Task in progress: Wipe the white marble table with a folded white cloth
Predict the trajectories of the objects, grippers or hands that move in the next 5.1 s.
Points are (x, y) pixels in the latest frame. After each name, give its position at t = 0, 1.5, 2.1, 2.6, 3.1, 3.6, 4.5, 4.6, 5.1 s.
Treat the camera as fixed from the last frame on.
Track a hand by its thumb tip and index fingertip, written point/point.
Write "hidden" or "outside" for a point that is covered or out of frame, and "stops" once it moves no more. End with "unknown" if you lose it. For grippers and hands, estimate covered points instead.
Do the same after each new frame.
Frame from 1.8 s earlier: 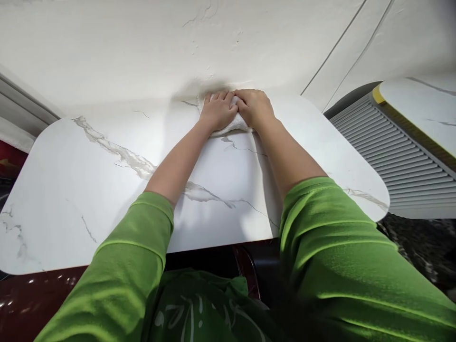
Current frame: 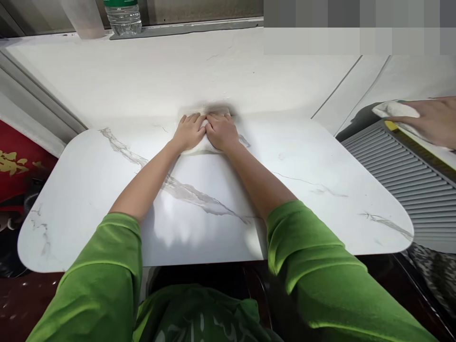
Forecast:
folded white cloth: (204, 133) (166, 148) (164, 146) (130, 220) (131, 174) (138, 138) (75, 235) (70, 233) (89, 164)
left hand: (202, 127)/(206, 117) (162, 147)/(167, 134) (161, 145)/(164, 132) (126, 218)/(132, 192) (125, 175)/(131, 158) (134, 138)/(140, 128) (68, 239)/(77, 209) (62, 235)/(72, 205) (84, 162)/(93, 150)
right hand: (208, 122)/(201, 120) (166, 148)/(165, 133) (168, 145)/(164, 132) (127, 221)/(127, 193) (130, 174)/(129, 156) (138, 136)/(139, 126) (67, 239)/(77, 204) (61, 235)/(73, 201) (84, 162)/(90, 147)

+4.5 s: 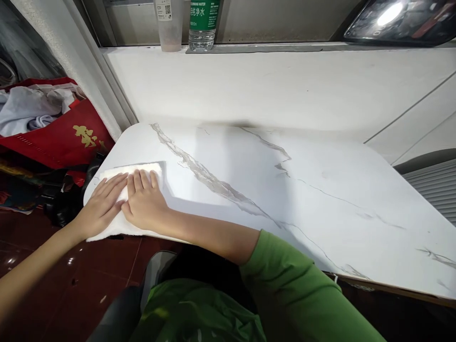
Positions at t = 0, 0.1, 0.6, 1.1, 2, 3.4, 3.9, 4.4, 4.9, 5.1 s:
folded white cloth: (127, 199) (122, 197) (139, 147) (149, 137) (168, 182) (219, 196) (237, 164) (244, 140) (248, 170) (259, 202)
left hand: (122, 201)/(131, 179) (117, 197)/(127, 175) (137, 144)/(143, 136) (146, 133)/(151, 126) (167, 183)/(170, 166) (220, 195)/(219, 178) (241, 159)/(242, 148) (244, 134)/(247, 125) (250, 166)/(249, 151) (272, 203)/(266, 180)
right hand: (122, 201)/(130, 176) (117, 196)/(127, 173) (137, 144)/(142, 133) (149, 132)/(152, 125) (172, 180)/(170, 163) (225, 192)/(217, 175) (244, 153)/(237, 142) (250, 129)/(239, 127) (255, 162)/(248, 147) (274, 199)/(260, 174)

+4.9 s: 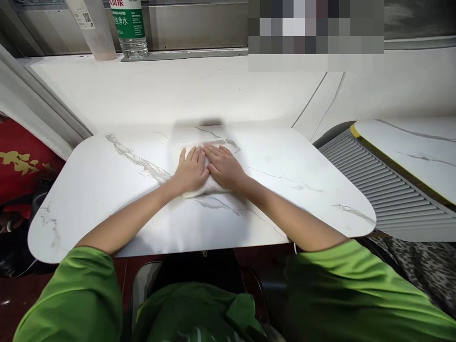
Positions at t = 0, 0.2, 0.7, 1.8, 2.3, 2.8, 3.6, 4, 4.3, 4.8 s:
folded white cloth: (206, 169) (218, 198) (234, 174) (260, 193) (310, 195) (275, 141) (263, 153) (256, 194) (247, 184) (229, 139)
left hand: (206, 166)/(204, 152) (227, 197)/(220, 176) (242, 171)/(240, 157) (276, 194)/(265, 174) (325, 195)/(315, 178) (280, 138)/(279, 128) (271, 152)/(267, 140) (265, 196)/(260, 174) (255, 183)/(252, 167) (230, 132)/(233, 126)
right hand: (209, 162)/(202, 148) (228, 193)/(215, 172) (244, 167)/(232, 153) (276, 189)/(258, 169) (325, 190)/(301, 169) (283, 136)/(269, 128) (273, 148)/(261, 137) (267, 191)/(255, 170) (258, 178)/(246, 163) (234, 130)/(225, 126)

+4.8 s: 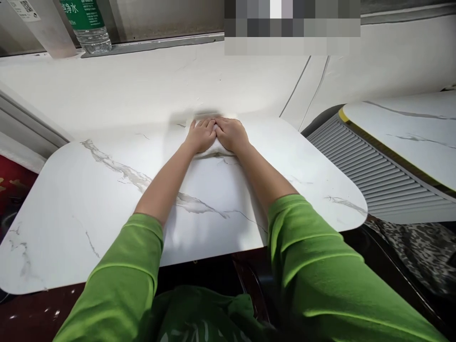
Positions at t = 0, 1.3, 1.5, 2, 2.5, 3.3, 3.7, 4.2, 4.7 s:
folded white cloth: (214, 136) (188, 173) (181, 149) (181, 148) (165, 209) (147, 145) (148, 154) (122, 221) (115, 183)
left hand: (214, 129)/(217, 122) (186, 169)/(188, 155) (178, 145)/(181, 135) (177, 145)/(181, 135) (162, 208)/(166, 188) (143, 143)/(148, 135) (144, 154)/(148, 144) (119, 220)/(123, 198) (111, 183)/(116, 167)
right hand: (218, 126)/(209, 122) (192, 165)/(184, 154) (184, 141)/(177, 136) (184, 141)/(179, 134) (171, 203)/(162, 185) (149, 140)/(146, 136) (150, 151)/(148, 141) (122, 218)/(121, 195) (114, 179)/(114, 166)

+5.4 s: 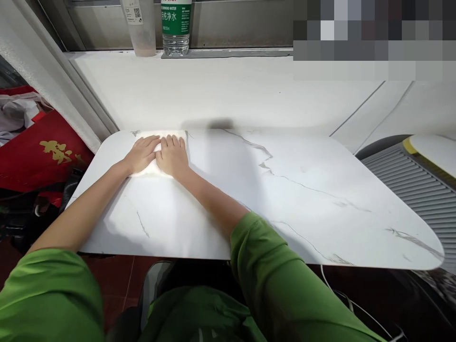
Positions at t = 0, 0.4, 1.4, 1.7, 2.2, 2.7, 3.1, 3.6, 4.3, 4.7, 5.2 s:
folded white cloth: (159, 153) (126, 197) (133, 146) (131, 149) (159, 205) (173, 157) (179, 143) (196, 175) (231, 168) (228, 141) (250, 186)
left hand: (156, 153)/(163, 142) (123, 198)/(132, 178) (133, 142)/(138, 135) (131, 146)/(136, 138) (157, 205)/(161, 186) (174, 154)/(177, 145) (178, 140)/(182, 133) (196, 173)/(197, 158) (234, 164)/(236, 152) (229, 138)/(231, 130) (259, 184)/(255, 167)
right hand: (159, 151)/(163, 139) (121, 197)/(131, 174) (135, 141)/(135, 134) (134, 145)/(134, 138) (159, 206)/(158, 183) (177, 151)/(171, 144) (184, 137)/(176, 136) (203, 168)/(196, 157) (239, 160)/(229, 150) (233, 135)/(225, 128) (263, 180)/(250, 162)

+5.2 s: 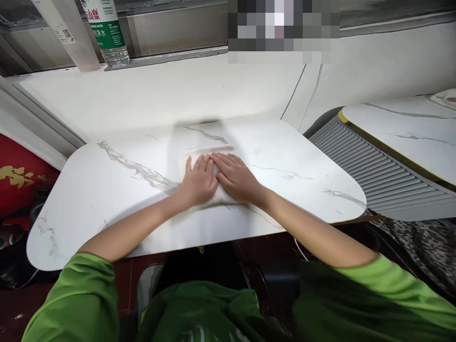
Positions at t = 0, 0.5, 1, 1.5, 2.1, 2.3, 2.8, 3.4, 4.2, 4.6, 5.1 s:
folded white cloth: (210, 178) (256, 181) (227, 135) (232, 148) (299, 179) (290, 163) (260, 131) (254, 142) (235, 176) (221, 137) (220, 147)
left hand: (215, 175)/(212, 160) (265, 184)/(259, 164) (231, 130)/(232, 124) (236, 146)/(234, 135) (316, 181)/(306, 163) (301, 162)/(297, 148) (265, 127)/(266, 119) (260, 140)/(259, 130) (240, 173)/(242, 159) (223, 132)/(224, 124) (222, 144)/(223, 133)
right hand: (218, 171)/(207, 157) (267, 178)/(250, 161) (236, 129)/(226, 125) (239, 145)/(231, 134) (316, 174)/(294, 161) (303, 157)/(285, 148) (269, 124)/(257, 118) (264, 137)/(254, 127) (245, 169)/(235, 157) (227, 130)/(220, 123) (227, 142)/(222, 133)

